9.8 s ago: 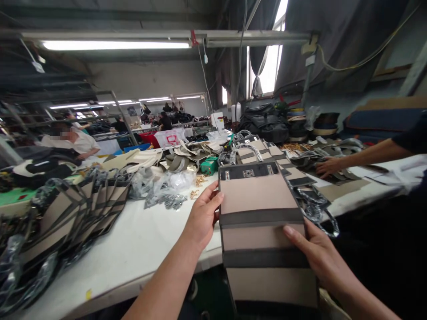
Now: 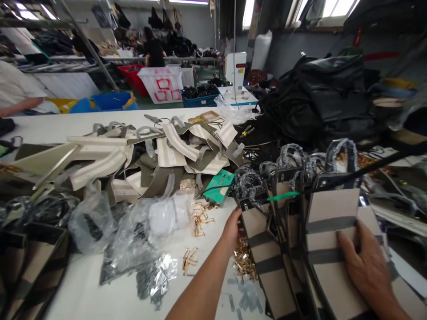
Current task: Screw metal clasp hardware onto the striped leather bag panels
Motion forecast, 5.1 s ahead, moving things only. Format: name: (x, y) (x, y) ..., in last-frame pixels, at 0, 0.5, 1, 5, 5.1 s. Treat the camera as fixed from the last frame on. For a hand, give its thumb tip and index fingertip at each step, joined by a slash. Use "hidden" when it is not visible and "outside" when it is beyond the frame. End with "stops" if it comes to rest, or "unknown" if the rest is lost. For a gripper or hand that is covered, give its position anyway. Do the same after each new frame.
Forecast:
beige bag panel with black stripes and clasp: (337, 251) (314, 212) (289, 170) hidden (251, 190)
black cable with green tape: (284, 196) (284, 196) (284, 196) (302, 187) (304, 194)
left hand: (242, 208)/(244, 207) (241, 198)/(245, 204) (239, 199)/(242, 206) (245, 213)/(251, 210) (245, 214)/(251, 209)

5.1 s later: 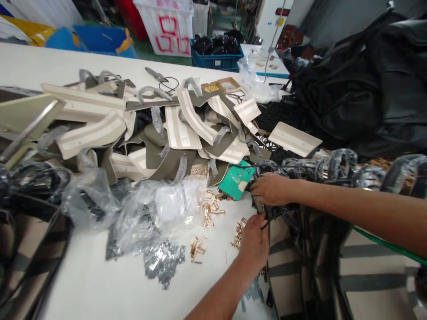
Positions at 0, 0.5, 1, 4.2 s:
beige bag panel with black stripes and clasp: (380, 283) (388, 286) (389, 293) (389, 293)
black cable with green tape: (384, 244) (370, 223) (417, 216) (331, 246)
left hand: (268, 223)/(272, 216) (255, 221)/(261, 211) (263, 131)/(277, 125) outside/(280, 288)
right hand: (258, 199)/(255, 197) (266, 194)/(267, 193) (269, 193)/(274, 193) outside

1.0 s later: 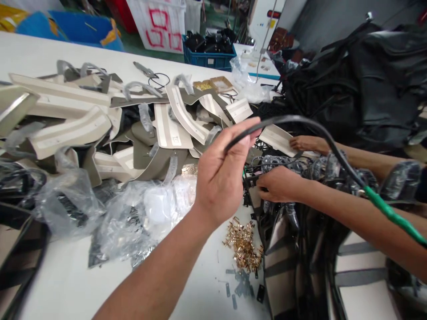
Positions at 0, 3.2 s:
black cable with green tape: (388, 211) (316, 240)
left hand: (250, 131)/(264, 125) outside/(269, 284)
right hand: (259, 191)/(265, 191) outside

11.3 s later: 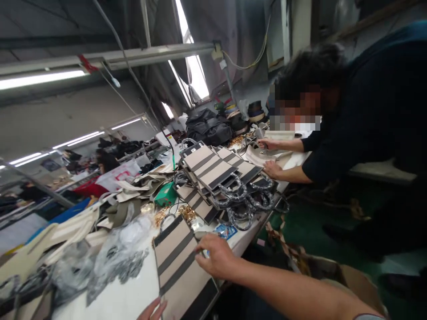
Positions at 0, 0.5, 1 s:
beige bag panel with black stripes: (181, 269) (186, 275) (174, 255)
right hand: (197, 257)/(194, 253) (190, 265)/(186, 255) (191, 259)/(188, 248)

